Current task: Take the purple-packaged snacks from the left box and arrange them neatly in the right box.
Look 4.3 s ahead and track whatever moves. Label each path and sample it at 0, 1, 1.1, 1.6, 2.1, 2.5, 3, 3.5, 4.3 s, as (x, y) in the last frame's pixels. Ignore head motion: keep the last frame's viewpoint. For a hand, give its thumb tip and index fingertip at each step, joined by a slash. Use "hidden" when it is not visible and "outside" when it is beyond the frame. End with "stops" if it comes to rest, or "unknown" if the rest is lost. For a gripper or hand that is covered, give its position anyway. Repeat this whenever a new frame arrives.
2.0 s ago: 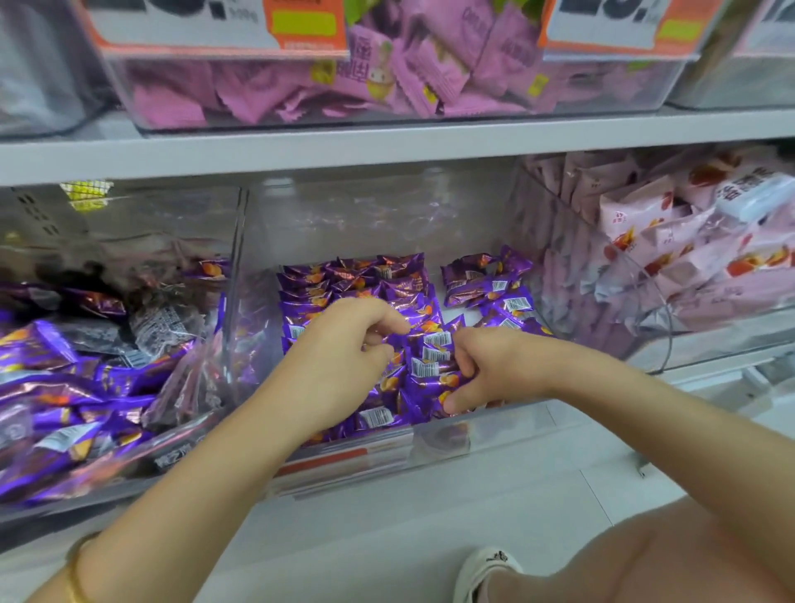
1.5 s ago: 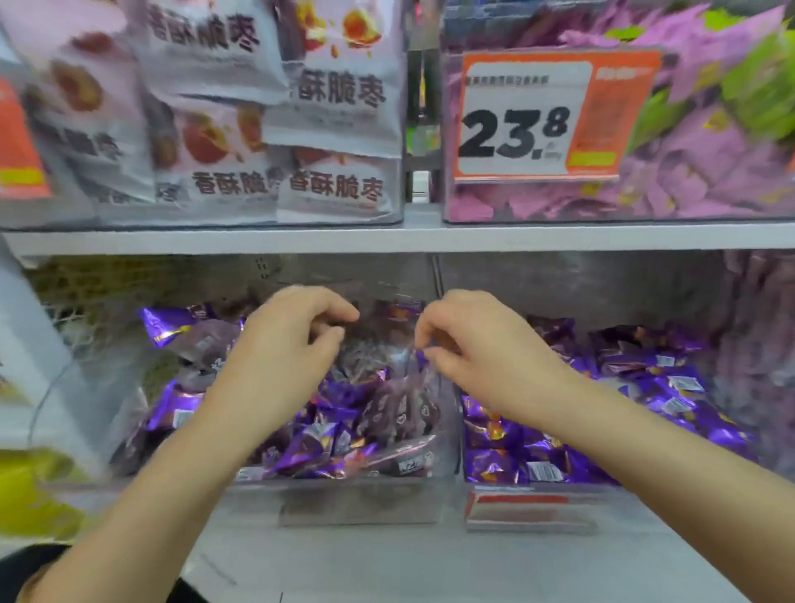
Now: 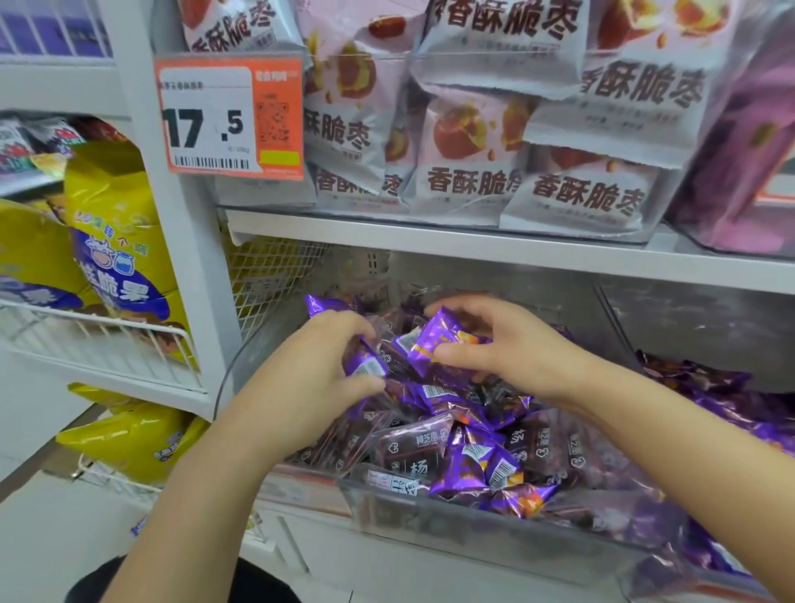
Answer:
purple snack packet: (366, 364) (724, 375) outside (737, 487) (663, 520) (671, 527) (756, 517) stops
purple snack packet: (437, 339) outside outside outside (728, 520) (742, 528) outside hidden hidden
left hand: (387, 376)/(388, 332) (755, 403)/(773, 350) outside (730, 400)/(732, 387) (678, 386)/(709, 387) (679, 387)/(713, 385) outside (747, 400)/(780, 391) (304, 326)/(333, 296)
right hand: (428, 353)/(418, 310) outside outside outside (722, 536)/(714, 496) (745, 542)/(714, 497) outside outside (431, 408)/(406, 378)

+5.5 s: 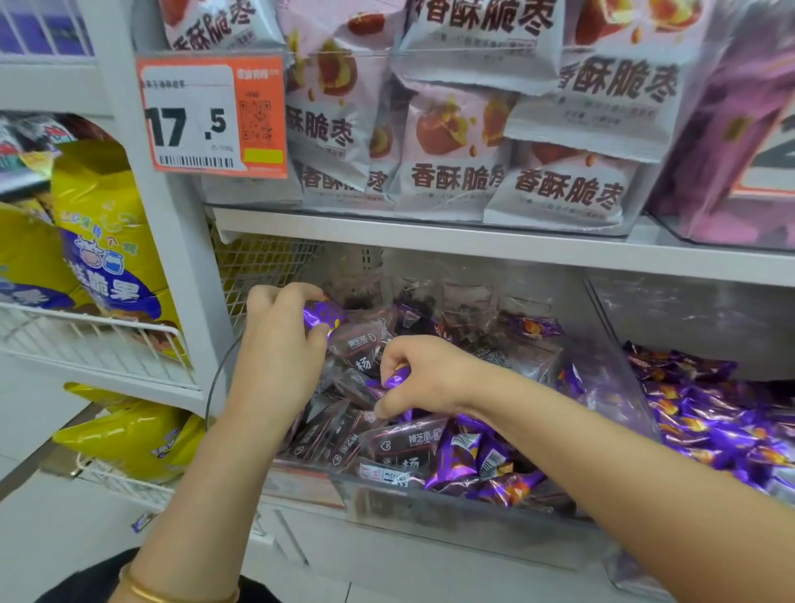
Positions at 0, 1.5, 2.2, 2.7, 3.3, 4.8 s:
purple snack packet: (397, 383) outside hidden hidden hidden hidden
bunch of purple snack packets: (470, 456) (470, 456) (470, 456) (470, 456) (466, 452) (488, 464)
left hand: (315, 317)/(316, 280) (693, 387)/(756, 393) (473, 319)/(515, 313) (399, 326)/(433, 315) (390, 321)/(420, 309) (463, 405)/(460, 382)
right hand: (370, 412)/(380, 380) outside (741, 383)/(691, 345) (471, 428)/(432, 378) (460, 438)/(440, 420) (463, 473)/(438, 448)

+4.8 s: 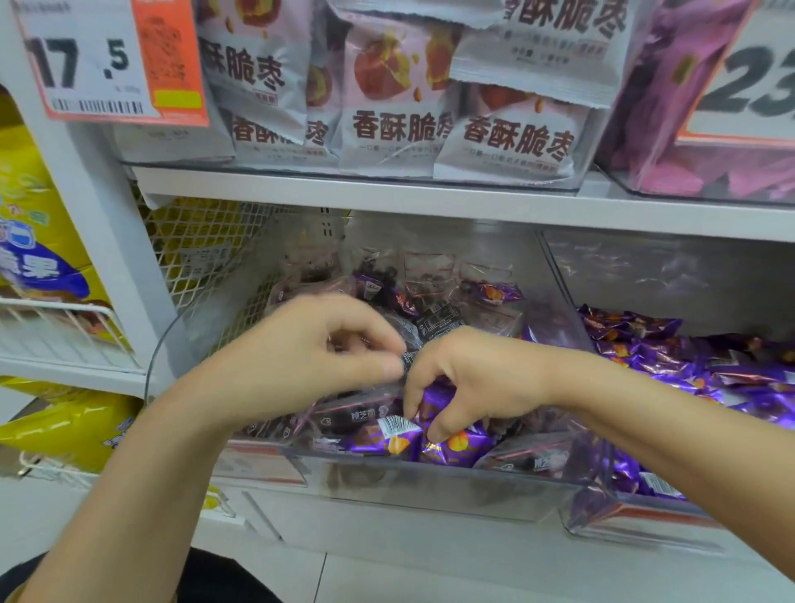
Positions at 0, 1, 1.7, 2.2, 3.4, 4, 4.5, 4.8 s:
bunch of purple snack packets: (447, 429) (463, 344) outside outside hidden hidden hidden hidden
purple snack packet: (385, 438) (400, 436) (736, 385) hidden hidden hidden hidden hidden
bunch of purple snack packets: (388, 292) (388, 292) hidden hidden (380, 285) (437, 279) (498, 338) (498, 346)
left hand: (417, 371)/(415, 348) (397, 419)/(417, 403) (741, 371)/(785, 346) outside (330, 299)/(354, 295) (381, 311)/(401, 306) (418, 420)/(438, 415) (421, 419)/(425, 410)
right hand: (422, 439)/(398, 416) (472, 346)/(465, 320) outside outside (400, 292)/(381, 267) (457, 280)/(430, 263) (487, 306)/(476, 300) (492, 312)/(470, 309)

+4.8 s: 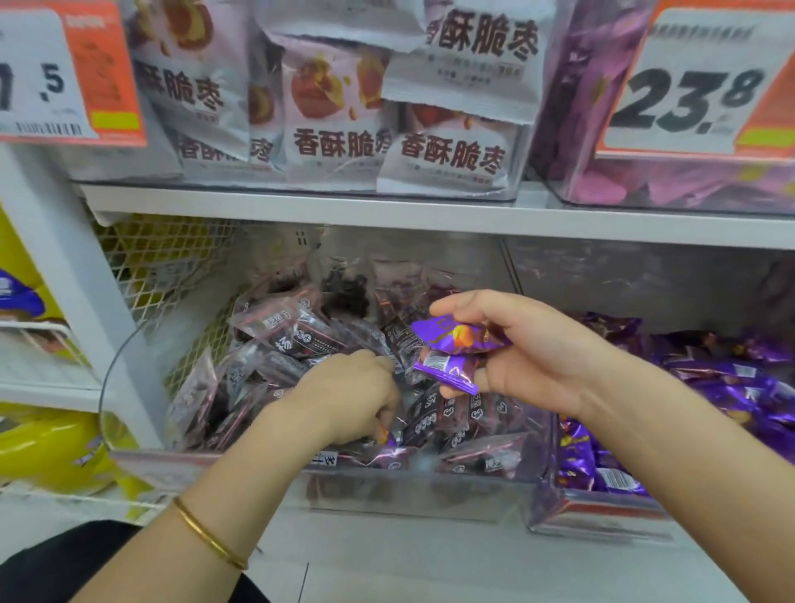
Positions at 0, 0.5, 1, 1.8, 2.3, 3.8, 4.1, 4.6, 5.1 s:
bunch of purple snack packets: (453, 351) (473, 353) (634, 314) (661, 359) (744, 371) hidden hidden hidden hidden
purple snack packet: (386, 438) (401, 339) (610, 314) (652, 347) (739, 366) hidden hidden hidden hidden
purple snack packet: (459, 298) (459, 298) (466, 296) (530, 318) (674, 337) hidden hidden hidden hidden
purple snack packet: hidden hidden hidden hidden hidden (414, 402) (391, 395) (449, 342) (491, 331)
purple snack packet: hidden hidden hidden hidden hidden hidden (435, 396) (441, 370) (447, 346)
left hand: (387, 425)/(391, 416) (382, 321)/(387, 344) (452, 284)/(458, 267) (548, 289)/(537, 293) (653, 305)/(677, 301) (406, 408)/(454, 398) (389, 402)/(426, 381) (440, 333)/(433, 299) (426, 382)/(461, 376)
right hand: (445, 318)/(423, 316) (487, 374)/(453, 336) (691, 335)/(610, 303) (720, 361)/(596, 275) (742, 358)/(695, 297) (468, 336)/(425, 308) (470, 349)/(428, 315) (440, 362)/(424, 295) (478, 353)/(486, 315)

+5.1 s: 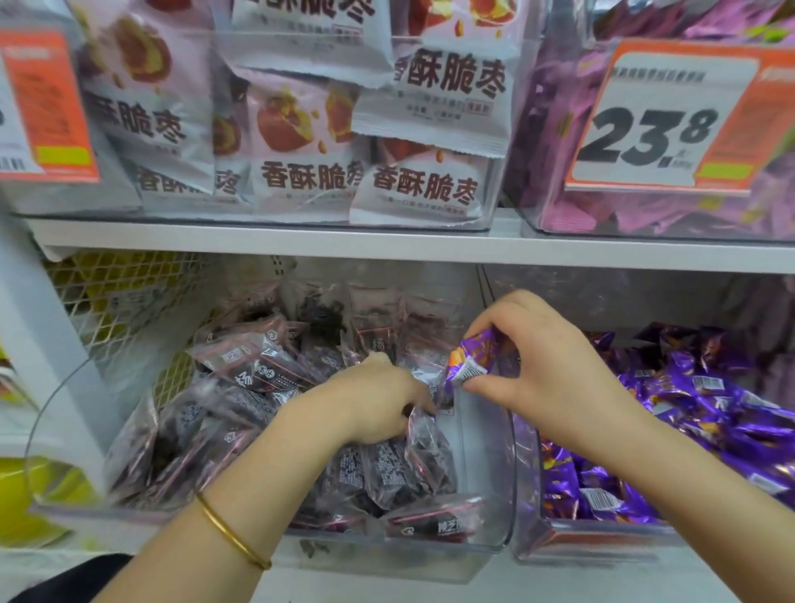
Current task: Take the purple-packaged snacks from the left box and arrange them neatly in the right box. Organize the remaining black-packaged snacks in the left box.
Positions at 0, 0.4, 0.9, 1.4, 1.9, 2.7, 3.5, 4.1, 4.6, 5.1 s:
purple snack packet: (471, 358) (498, 352) (717, 350) (712, 378) hidden hidden hidden hidden hidden hidden
purple snack packet: (427, 373) (431, 353) (672, 354) (700, 383) hidden hidden hidden hidden hidden hidden
black snack packet: hidden hidden hidden hidden hidden (399, 387) (387, 397) (394, 394) (397, 353) (410, 361)
left hand: (407, 408)/(443, 400) (413, 344)/(420, 344) (494, 337)/(517, 314) (523, 342)/(556, 317) (400, 386)/(395, 388) (423, 399)/(434, 331) (413, 338)/(399, 293) (388, 417)/(382, 354) (373, 366)/(368, 344) (382, 371)/(381, 359)
right hand: (459, 381)/(465, 341) (478, 381)/(497, 345) (662, 370)/(676, 323) (718, 390)/(724, 373) (499, 358)/(462, 348) (499, 310)/(470, 284) (489, 308)/(467, 286) (441, 351)/(413, 359) (408, 357)/(395, 324) (422, 356)/(405, 283)

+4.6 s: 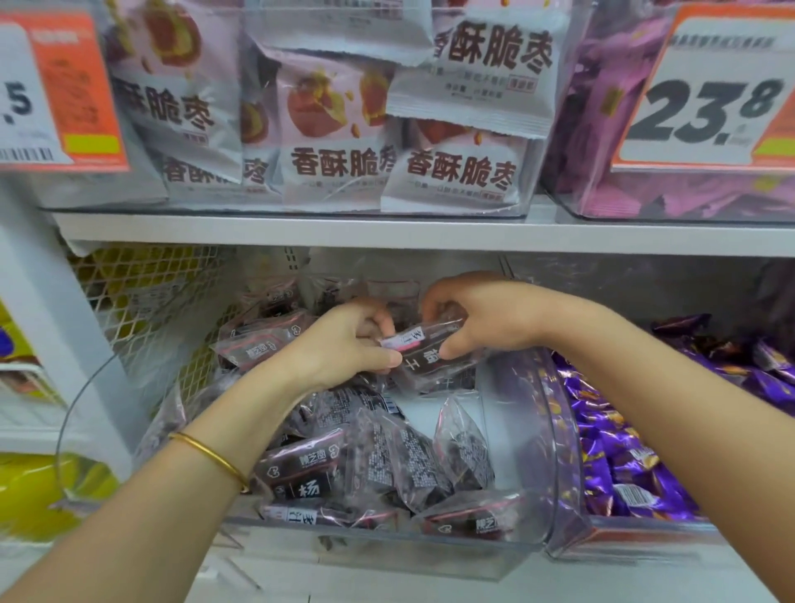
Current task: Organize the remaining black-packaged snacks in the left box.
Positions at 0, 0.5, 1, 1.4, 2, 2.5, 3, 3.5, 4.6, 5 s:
black snack packet: (422, 347) (436, 354) (448, 368) (452, 372) (455, 368) hidden hidden hidden hidden hidden
black snack packet: (463, 448) (463, 448) (463, 448) (466, 448) (455, 420) (453, 396) (450, 400) (472, 422) (433, 377) hidden
black snack packet: (416, 464) (416, 464) (416, 464) (416, 464) (416, 464) (416, 464) (426, 471) (432, 430) (434, 419) hidden
black snack packet: (467, 518) (467, 518) (467, 518) (467, 518) (467, 518) (467, 518) (467, 518) (467, 518) (458, 489) (454, 488)
left hand: (396, 360)/(391, 337) (406, 365)/(404, 353) (414, 360)/(415, 356) (466, 433)/(443, 412) (423, 381)/(424, 378) (426, 367)/(418, 360) (338, 469)/(432, 455) (436, 400)/(432, 401) (383, 380)/(391, 376) (357, 374)/(356, 372)
right hand: (433, 350)/(418, 317) (448, 349)/(428, 275) (447, 364)/(436, 328) (447, 353)/(434, 313) (464, 330)/(460, 315) (447, 361)/(456, 338) (449, 359)/(434, 349) (478, 351)/(448, 356) (459, 424)/(460, 407) (445, 473)/(387, 384)

